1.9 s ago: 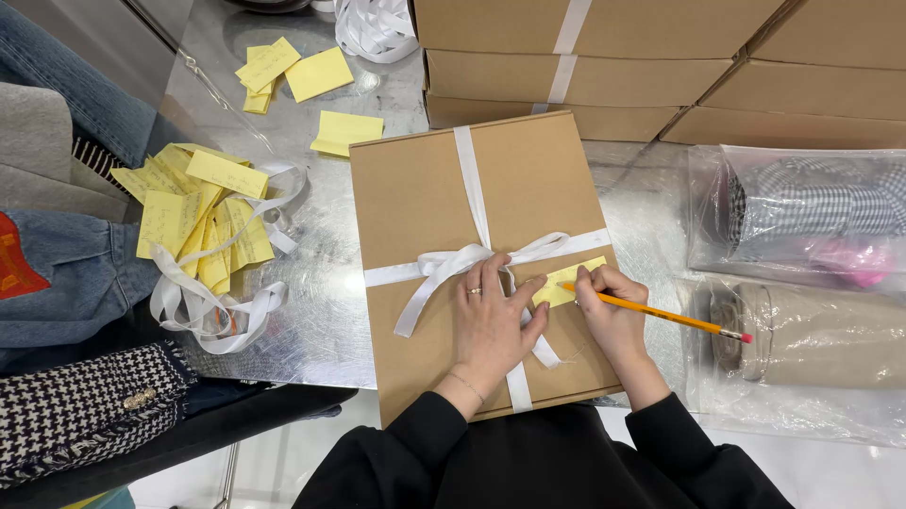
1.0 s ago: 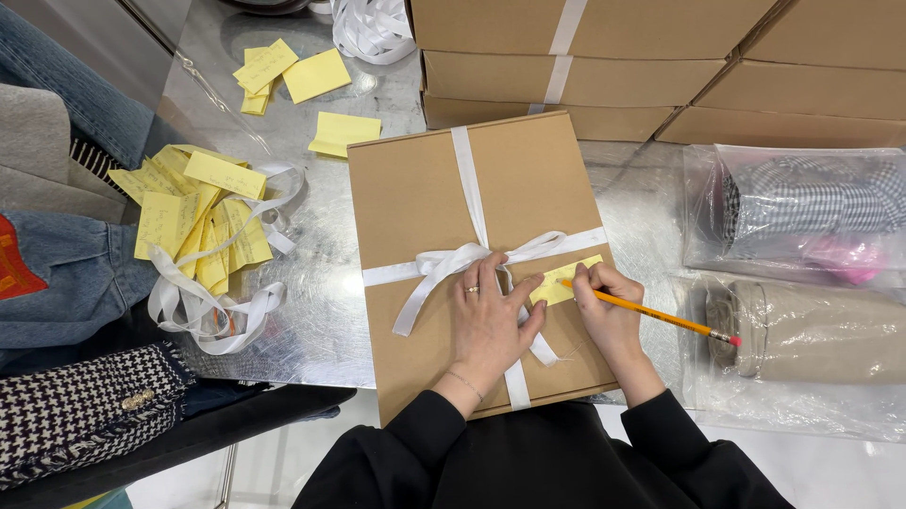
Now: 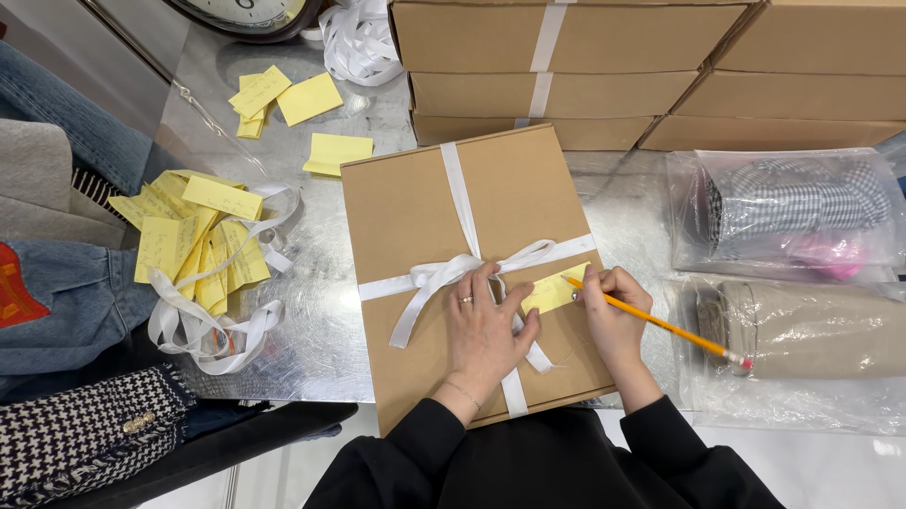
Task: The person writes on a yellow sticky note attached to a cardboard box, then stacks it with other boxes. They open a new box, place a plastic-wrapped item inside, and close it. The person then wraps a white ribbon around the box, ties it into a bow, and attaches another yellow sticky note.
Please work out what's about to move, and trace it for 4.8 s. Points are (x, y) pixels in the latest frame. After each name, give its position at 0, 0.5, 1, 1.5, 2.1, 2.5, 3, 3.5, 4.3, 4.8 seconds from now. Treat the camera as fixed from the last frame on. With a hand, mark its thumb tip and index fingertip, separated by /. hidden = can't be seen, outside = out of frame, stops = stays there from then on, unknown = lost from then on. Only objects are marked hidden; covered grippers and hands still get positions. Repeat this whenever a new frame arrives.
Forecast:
orange pencil: (657, 322) (649, 313) (648, 316) (651, 315) (648, 316) (704, 262) (624, 246) (588, 217) stops
yellow sticky note: (555, 290) (556, 293) (558, 292) (558, 292) (558, 292) (559, 292) (559, 291) (566, 299) (530, 209) (495, 257)
left hand: (531, 312)/(527, 290) (530, 317)/(527, 293) (531, 317)/(527, 293) (532, 316)/(529, 293) (531, 317)/(527, 293) (529, 319)/(516, 291) (534, 314)/(513, 286) (487, 278)/(480, 269) (482, 276)/(482, 267) (485, 266)/(482, 259)
right hand: (589, 268)/(592, 302) (580, 277)/(589, 308) (584, 277)/(593, 309) (589, 276)/(599, 308) (589, 276)/(600, 309) (661, 256)/(656, 282) (626, 275)/(641, 271) (581, 290)/(606, 280) (542, 200)/(548, 174) (501, 252)/(502, 228)

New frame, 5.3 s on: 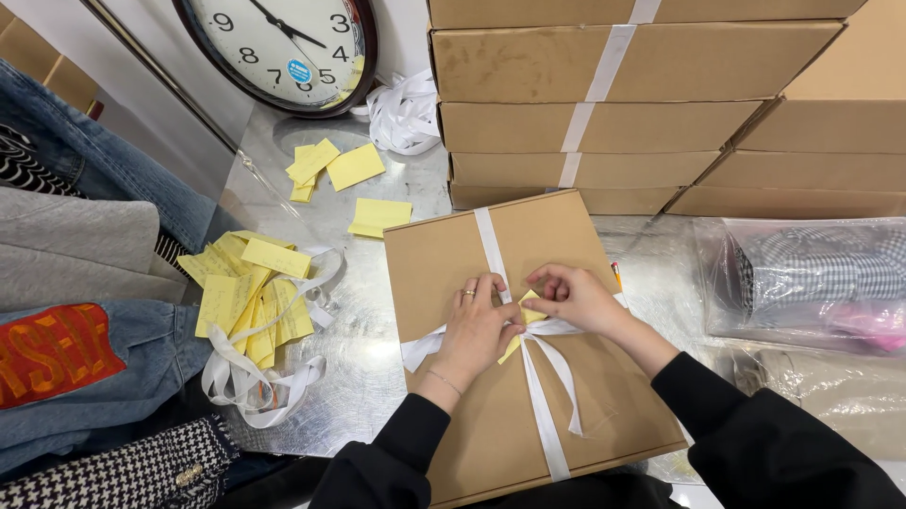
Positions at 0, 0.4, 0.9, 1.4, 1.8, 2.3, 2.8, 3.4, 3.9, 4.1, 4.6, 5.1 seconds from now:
yellow sticky note: (522, 322) (512, 324) (512, 324) (554, 420) (549, 455) (592, 114) hidden outside outside outside outside hidden
cardboard box with white ribbon bow: (522, 339) (522, 339) (527, 347) (588, 469) (581, 508) (706, 265) hidden outside outside outside outside outside
left hand: (518, 331)/(510, 327) (446, 333)/(417, 308) (409, 410)/(409, 389) outside outside outside/(331, 502) unknown
right hand: (529, 309)/(529, 287) (634, 291)/(641, 279) (651, 369)/(642, 387) (761, 496)/(716, 439) (844, 427)/(785, 372) unknown

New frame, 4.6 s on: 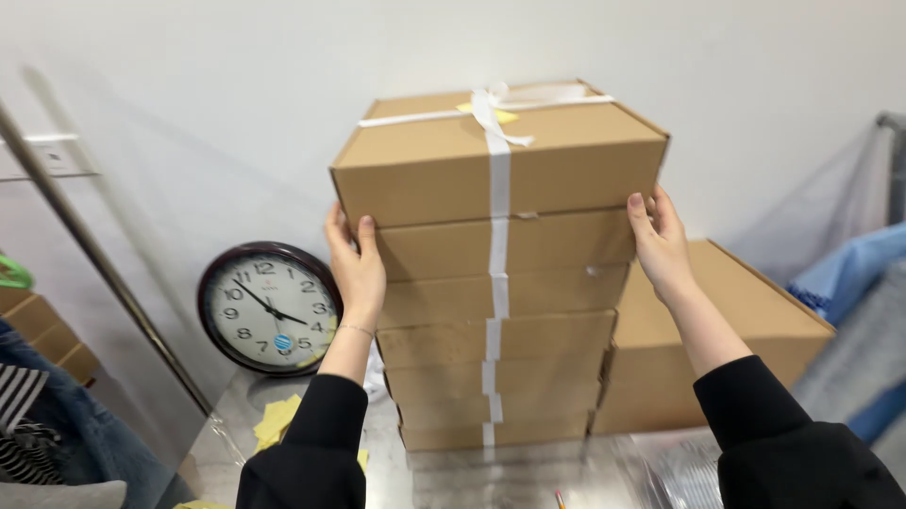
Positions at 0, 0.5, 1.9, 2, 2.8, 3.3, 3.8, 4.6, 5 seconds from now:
cardboard box with white ribbon bow: (498, 156) (462, 187) (462, 187) (462, 187) hidden hidden hidden hidden hidden
plain cardboard box: (715, 311) (715, 311) (772, 358) (810, 377) outside outside outside outside outside
left hand: (364, 219)/(336, 204) (575, 469)/(568, 448) (682, 425)/(657, 442) (705, 464)/(661, 455) outside outside outside (292, 398)/(297, 377) (423, 507)/(433, 490)
right hand: (633, 191)/(642, 172) (774, 467)/(741, 463) outside outside outside outside outside outside outside

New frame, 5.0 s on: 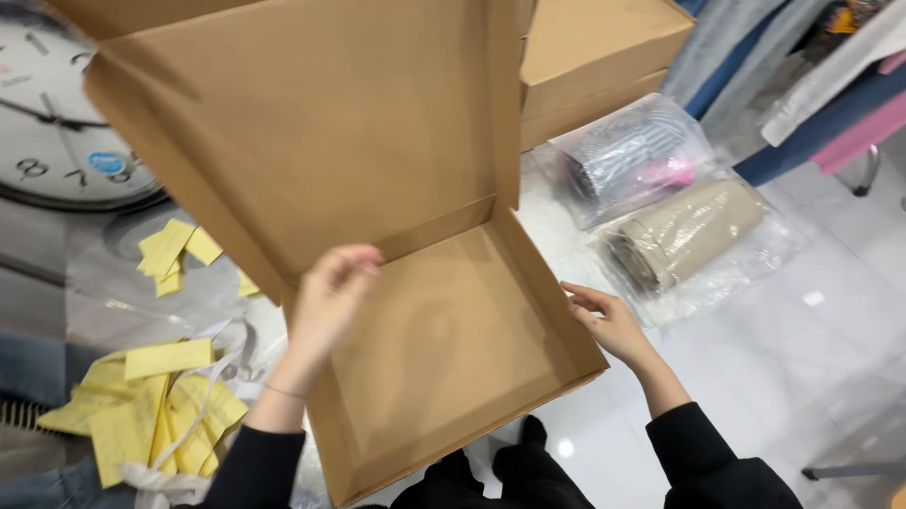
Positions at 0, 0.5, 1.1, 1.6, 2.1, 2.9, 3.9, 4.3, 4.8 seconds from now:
plain cardboard box: (425, 325) (427, 286) (427, 286) (427, 286) (427, 286) (427, 286) (461, 329) (453, 323) (474, 274)
beige garment in plastic bag: (685, 238) (685, 238) (689, 238) (710, 220) (456, 298) (426, 328) hidden hidden hidden
left hand: (372, 271)/(376, 253) (626, 277)/(591, 290) (653, 252)/(637, 267) (672, 239)/(629, 240) (357, 343)/(343, 341) (290, 283)/(261, 260) (317, 472)/(337, 452) (343, 463)/(325, 436) (256, 425)/(250, 377)
right hand: (573, 310)/(565, 285) (743, 265)/(742, 252) (740, 204)/(734, 221) (787, 221)/(782, 213) (549, 262)/(554, 258) (558, 300)/(559, 273) (581, 293)/(563, 295) (577, 317)/(571, 311) (667, 216)/(636, 181)

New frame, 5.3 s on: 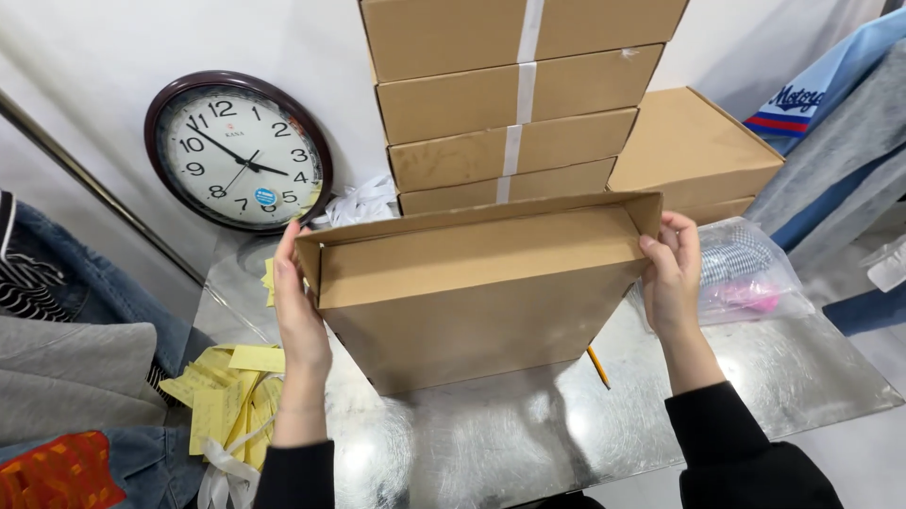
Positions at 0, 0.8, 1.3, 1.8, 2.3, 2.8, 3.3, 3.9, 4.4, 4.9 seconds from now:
plain cardboard box: (478, 290) (523, 399) (491, 345) (477, 337) stops
long white ribbon: hidden hidden hidden hidden (398, 224) (394, 222) (345, 189) (491, 368) (604, 415) outside
left hand: (289, 262)/(301, 233) (349, 504)/(337, 452) (387, 420)/(375, 408) (373, 412)/(372, 402) (331, 334)/(336, 327) (335, 334)/(342, 326) (314, 297)/(340, 294) (510, 422)/(527, 416) outside outside
right hand: (650, 237)/(660, 214) (709, 427)/(698, 394) (615, 377)/(616, 383) (454, 309)/(443, 301) (380, 257)/(382, 261) (373, 240)/(385, 242) (331, 208)/(325, 214) (490, 317)/(434, 357) (629, 419)/(625, 433) outside

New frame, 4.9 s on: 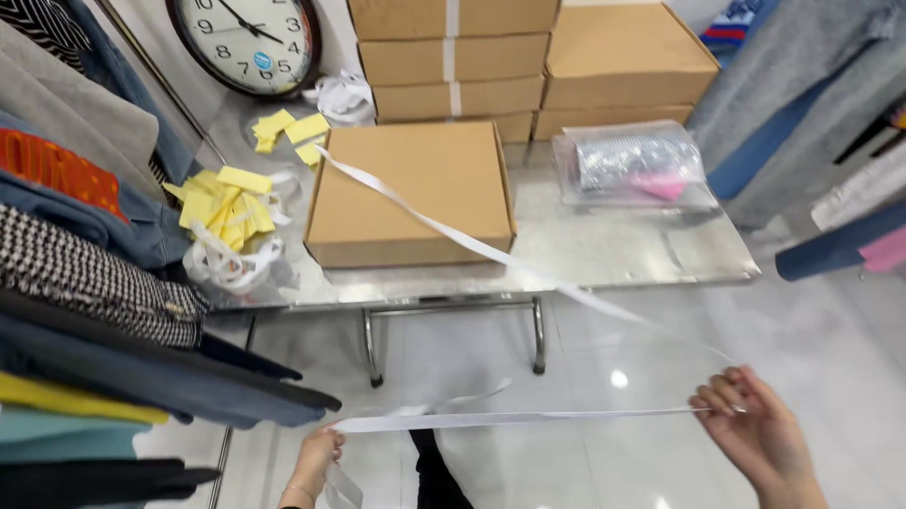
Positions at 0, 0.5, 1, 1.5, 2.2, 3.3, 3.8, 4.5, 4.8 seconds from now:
long white ribbon: (595, 414) outside outside outside outside (449, 242) (430, 179) (435, 199) (439, 214)
left hand: (341, 438)/(348, 417) (499, 420)/(500, 396) outside outside outside (278, 242)/(264, 275) (299, 181)/(299, 197) (328, 207)/(333, 216) (333, 222)/(334, 228)
right hand: (742, 370)/(743, 387) outside outside outside outside (604, 228)/(624, 248) (554, 174)/(560, 185) (542, 190)/(542, 192) (543, 208)/(541, 209)

